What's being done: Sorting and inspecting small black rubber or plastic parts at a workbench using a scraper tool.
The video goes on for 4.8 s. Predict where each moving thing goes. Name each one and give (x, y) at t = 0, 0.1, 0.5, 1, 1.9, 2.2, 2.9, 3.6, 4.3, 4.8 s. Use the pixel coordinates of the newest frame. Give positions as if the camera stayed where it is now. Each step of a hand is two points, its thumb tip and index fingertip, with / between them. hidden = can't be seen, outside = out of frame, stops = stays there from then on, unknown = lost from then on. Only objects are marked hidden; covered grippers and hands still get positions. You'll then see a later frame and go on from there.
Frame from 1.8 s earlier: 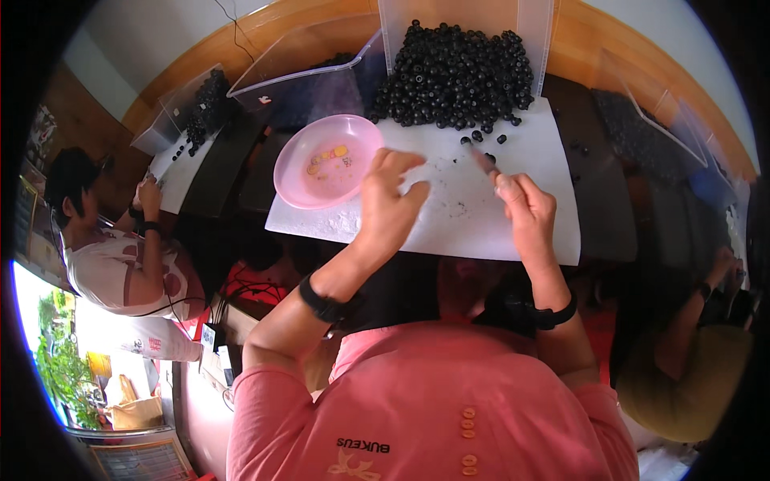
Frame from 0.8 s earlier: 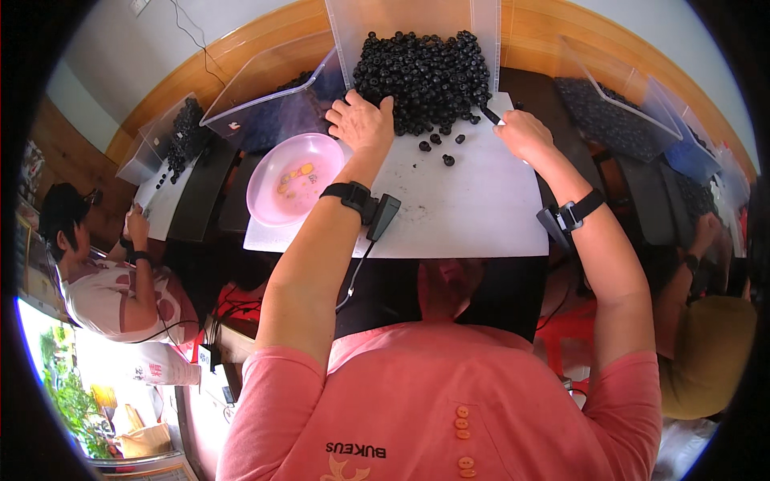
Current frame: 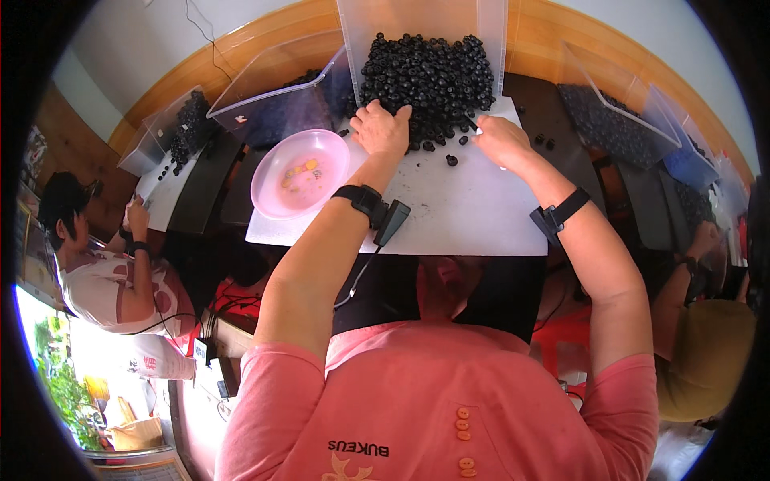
white-handled scraper knife: (480, 131) (475, 135) (476, 137) (462, 136) (484, 106) (496, 106) (491, 111) (485, 110) (520, 154) (541, 175)
pile of small black parts: (426, 89) (426, 92) (431, 96) (418, 89) (443, 44) stops
left hand: (406, 110)/(372, 104) (411, 114)/(379, 104) (427, 123)/(396, 107) (429, 130)/(405, 112) (396, 157)/(389, 132) (403, 154)/(396, 136) (419, 130)/(411, 127) (447, 135)/(455, 120) (442, 155)/(446, 141) (444, 138)/(451, 129)
right hand: (485, 137)/(484, 135) (481, 142)/(480, 139) (475, 146)/(479, 139) (460, 147)/(463, 144) (477, 109)/(474, 101) (490, 109)/(487, 99) (485, 119)/(483, 106) (483, 117)/(478, 108) (518, 174)/(523, 149) (543, 188)/(540, 166)

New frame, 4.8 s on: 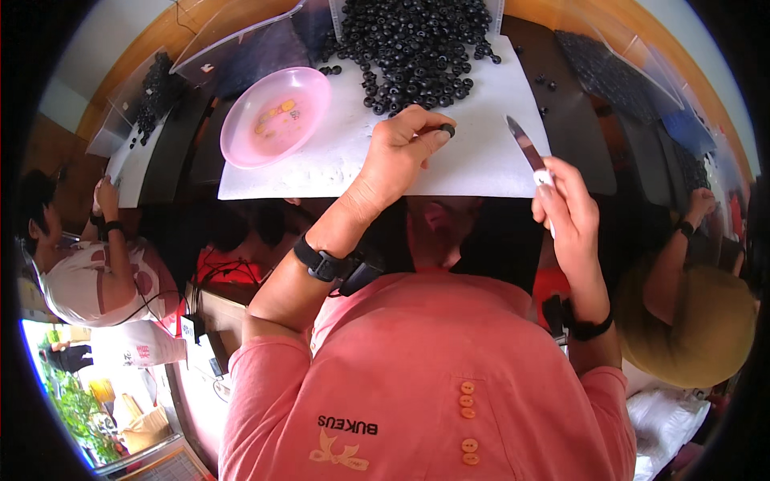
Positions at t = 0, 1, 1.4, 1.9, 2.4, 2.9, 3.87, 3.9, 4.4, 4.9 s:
white-handled scraper knife: (541, 174) (461, 115) (465, 117) (464, 118) (459, 127) (492, 110) (496, 112) (496, 113) (485, 110) (473, 117)
small black round part: (446, 130) (448, 125) (450, 125) (450, 128) (411, 108) (369, 89) (324, 90) stops
left hand: (444, 138)/(450, 129) (436, 124)/(445, 121) (440, 122)/(449, 121) (443, 124)/(457, 110) (442, 128)/(455, 111) (362, 96)/(371, 81) (423, 128)/(423, 118) (422, 127)/(422, 117) (442, 136)/(447, 126) (439, 121)/(446, 118)
right hand: (543, 188)/(540, 166) (462, 110)/(470, 136) (467, 110)/(475, 139) (467, 114)/(475, 143) (460, 126)/(465, 141) (499, 111)/(486, 135) (506, 116)/(485, 128) (506, 116)/(485, 128) (491, 113)/(483, 133) (476, 120)/(479, 141)

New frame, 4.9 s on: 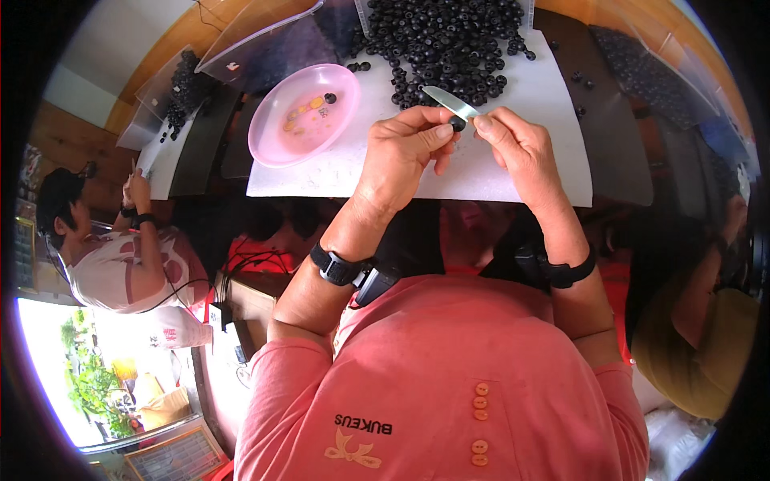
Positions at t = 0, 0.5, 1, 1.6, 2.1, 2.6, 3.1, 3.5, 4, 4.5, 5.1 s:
white-handled scraper knife: (476, 117) (475, 116) (473, 118) (468, 122) (467, 125) (469, 125) (505, 109) (504, 111) (502, 113) (475, 120) (476, 118)
small black round part: (457, 123) (454, 125) (457, 127) (455, 130) (453, 132) (455, 133) (371, 98) (341, 108) (310, 122) stops
left hand: (443, 122)/(451, 119) (442, 123)/(453, 119) (445, 125)/(454, 121) (443, 126)/(449, 128) (441, 125)/(461, 112) (442, 125)/(464, 114) (364, 99)/(373, 85) (373, 109)/(367, 103) (419, 116)/(413, 106) (438, 119)/(446, 119) (442, 125)/(452, 120)
right hand: (479, 120)/(485, 140) (479, 119)/(485, 140) (478, 121)/(482, 141) (476, 124)/(482, 142) (474, 128)/(482, 144) (474, 127)/(484, 144) (513, 111)/(500, 128) unknown

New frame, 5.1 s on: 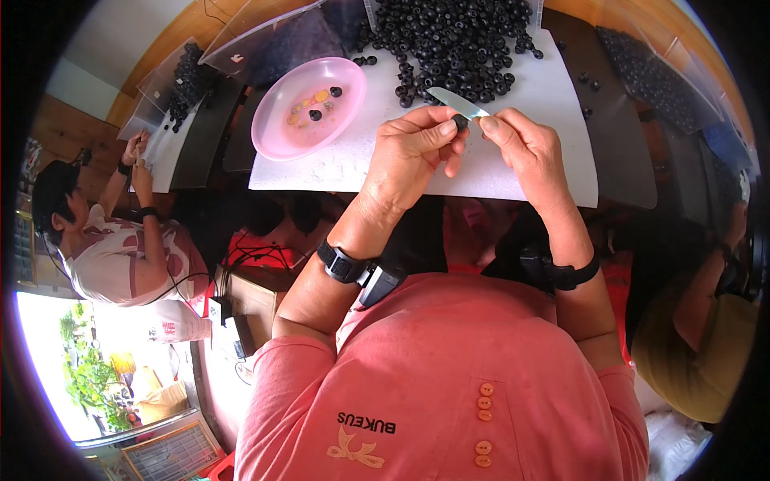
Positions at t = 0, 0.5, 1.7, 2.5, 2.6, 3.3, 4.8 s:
white-handled scraper knife: (482, 115) (480, 120) (474, 132) (521, 109) (521, 108) (483, 111) (475, 122)
small black round part: (460, 121) (458, 125) hidden (329, 111) stops
left hand: (448, 122)/(458, 117) (446, 124)/(452, 120) (444, 127)/(458, 112) (457, 117)/(456, 101) (454, 116)/(455, 100) (448, 113)/(456, 110) (449, 124)/(466, 109)
right hand: (488, 121)/(493, 138) (485, 123)/(492, 143) (483, 133)/(491, 148) (530, 112)/(513, 127) (530, 112)/(513, 126) (490, 115)/(489, 130) (482, 126)/(489, 139)

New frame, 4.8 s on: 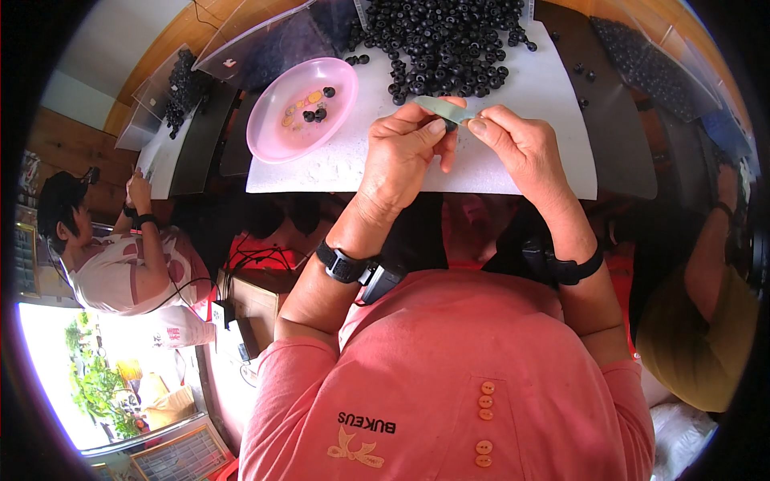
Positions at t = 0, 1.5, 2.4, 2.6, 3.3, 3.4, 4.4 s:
white-handled scraper knife: (469, 118) (512, 105) (496, 105) (485, 108) (475, 112) stops
small black round part: (451, 125) (308, 137) stops
small black round part: hidden (407, 118) (410, 103) (438, 113) (457, 119) stops
left hand: (443, 121)/(460, 105) (403, 118)/(411, 107) (407, 109)/(409, 100) (427, 114)/(440, 108) (445, 119)/(453, 115) (445, 119)/(452, 116) (447, 120)/(462, 103)
right hand: (476, 121)/(484, 134) (525, 109)/(504, 114) (508, 109)/(493, 116) (492, 108)/(484, 124) (483, 112)/(491, 136) stops

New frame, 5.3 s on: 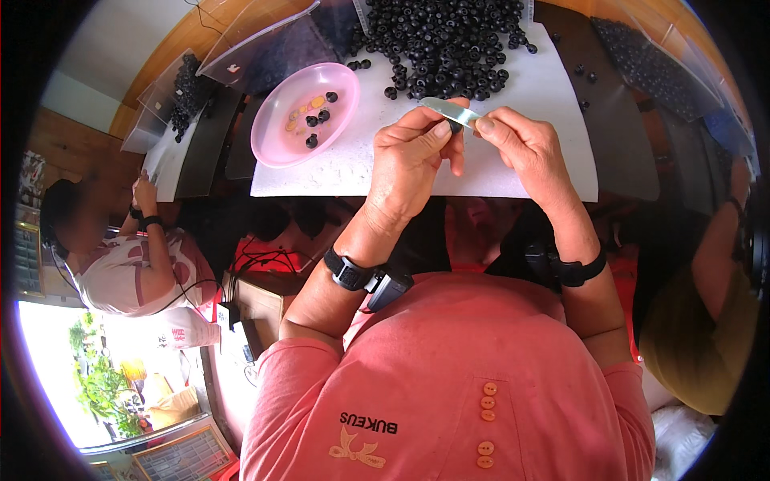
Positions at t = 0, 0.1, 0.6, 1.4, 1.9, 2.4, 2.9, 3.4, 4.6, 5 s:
white-handled scraper knife: (476, 120) (474, 120) (486, 121) (512, 113) (512, 115) (508, 110) (525, 102) (475, 96) (459, 108) (457, 110)
small black round part: (455, 126) (455, 127) (463, 124) (321, 121) stops
small black round part: hidden hidden hidden hidden (420, 124) (414, 129) (416, 125) (419, 122) (442, 117) (440, 118)
left hand: (447, 123)/(462, 106) (446, 123)/(461, 107) (445, 118)/(459, 104) (388, 101)/(386, 93) (415, 134)/(427, 116) (415, 142)/(413, 126) (411, 132)/(415, 121) (418, 131)/(416, 118) (430, 115)/(436, 114) (427, 117)/(435, 111)
right hand: (483, 122)/(490, 142) (481, 122)/(488, 140) (492, 123)/(489, 139) (526, 118)/(505, 127) (527, 117)/(503, 128) (520, 114)/(501, 124) (535, 103)/(511, 103) (482, 98)/(473, 100) (466, 107)/(465, 113) (464, 110)/(464, 114)

